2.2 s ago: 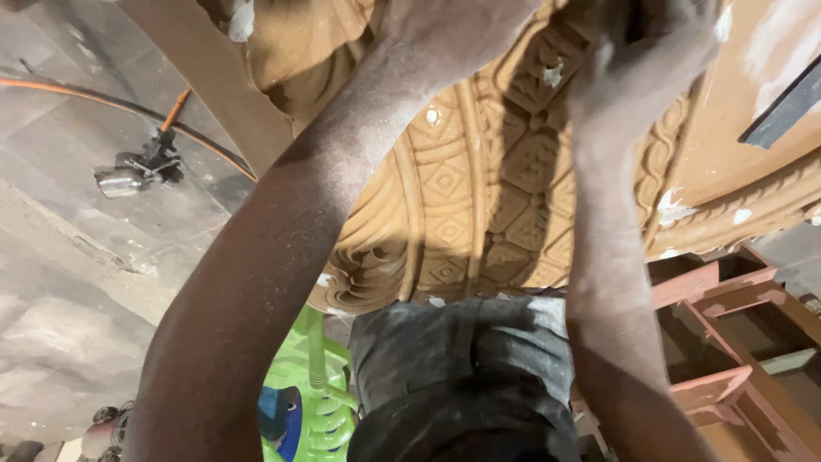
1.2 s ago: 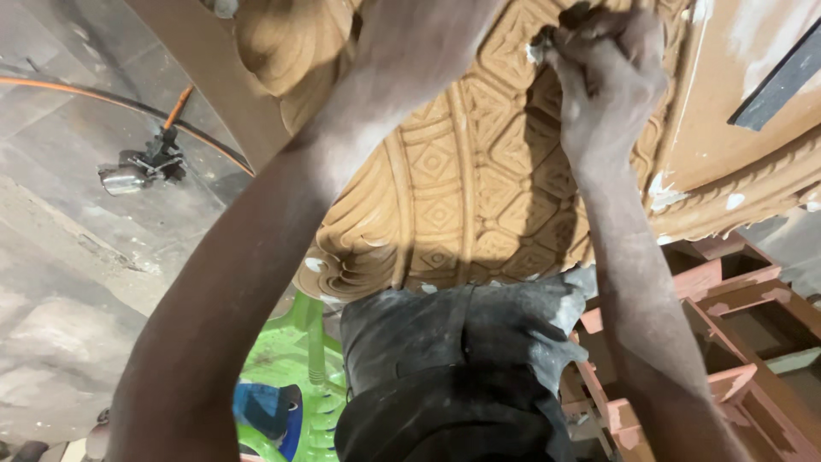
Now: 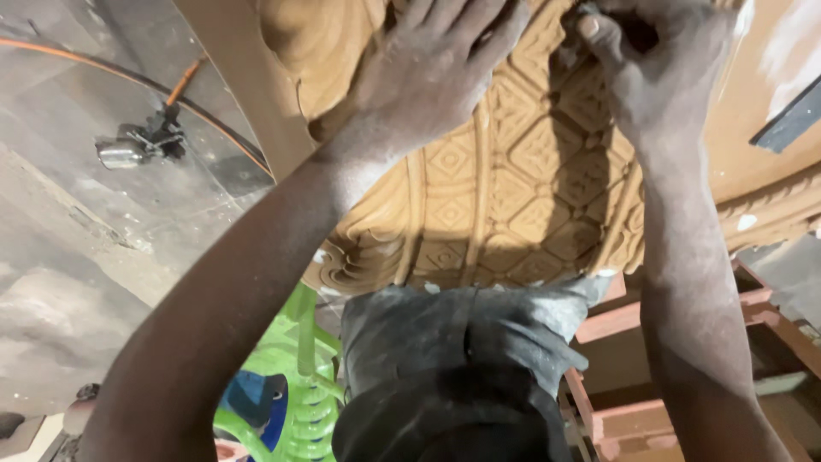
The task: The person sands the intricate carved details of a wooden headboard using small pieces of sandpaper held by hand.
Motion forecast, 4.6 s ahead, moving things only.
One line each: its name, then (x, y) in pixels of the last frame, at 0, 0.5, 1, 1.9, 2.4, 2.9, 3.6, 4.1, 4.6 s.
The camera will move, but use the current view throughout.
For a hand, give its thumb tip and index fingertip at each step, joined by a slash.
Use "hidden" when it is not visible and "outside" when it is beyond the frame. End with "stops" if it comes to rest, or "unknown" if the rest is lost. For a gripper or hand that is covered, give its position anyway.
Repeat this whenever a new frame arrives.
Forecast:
small folded dark sandpaper piece: (586, 13) (577, 21) (592, 36) (594, 46) (603, 37) (594, 53) (596, 65) (608, 42) (595, 33)
right hand: (596, 31)/(608, 11) (601, 20)/(612, 16) (600, 48)/(604, 45) (591, 46)/(602, 47) (601, 51)/(610, 70) (588, 63)/(598, 67) (589, 67)/(593, 82) (607, 42)/(606, 74) (574, 56)/(590, 62)

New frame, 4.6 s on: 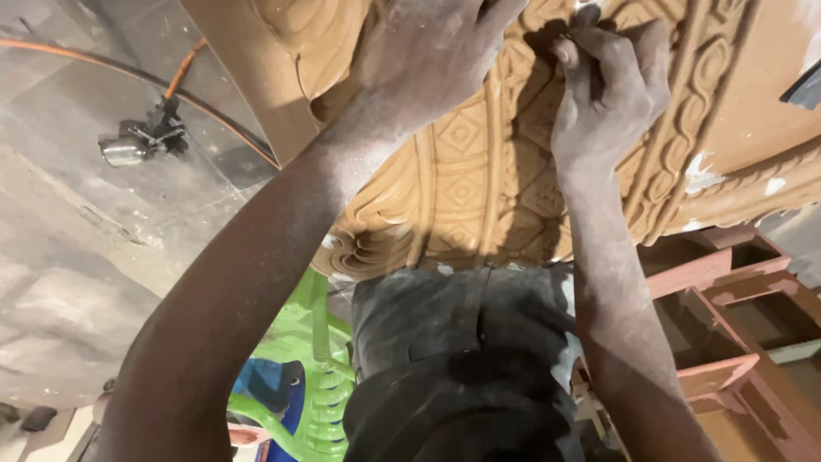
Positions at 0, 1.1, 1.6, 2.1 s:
small folded dark sandpaper piece: (586, 18) (589, 12) outside (645, 54)
right hand: (566, 42)/(582, 48) (540, 52)/(566, 38) (547, 36)/(563, 33) (644, 65)/(641, 59)

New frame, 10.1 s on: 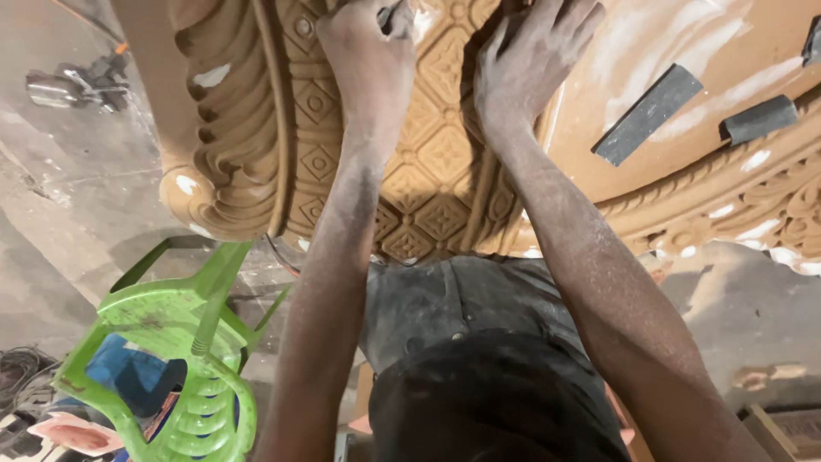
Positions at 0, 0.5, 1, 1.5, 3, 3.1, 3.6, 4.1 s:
small folded dark sandpaper piece: (386, 17) (402, 25) (363, 14) (358, 14) (373, 13) (379, 24) (377, 36) (408, 65)
left hand: (401, 13)/(402, 27) (410, 3)/outside (389, 3)/outside outside outside (391, 2)/(387, 9) (400, 20)/(392, 20) (396, 77)/(386, 59)
right hand: (509, 16)/outside (509, 21)/outside (502, 18)/outside (503, 17)/outside (504, 16)/outside (507, 10)/outside (512, 20)/outside (458, 62)/(454, 16)

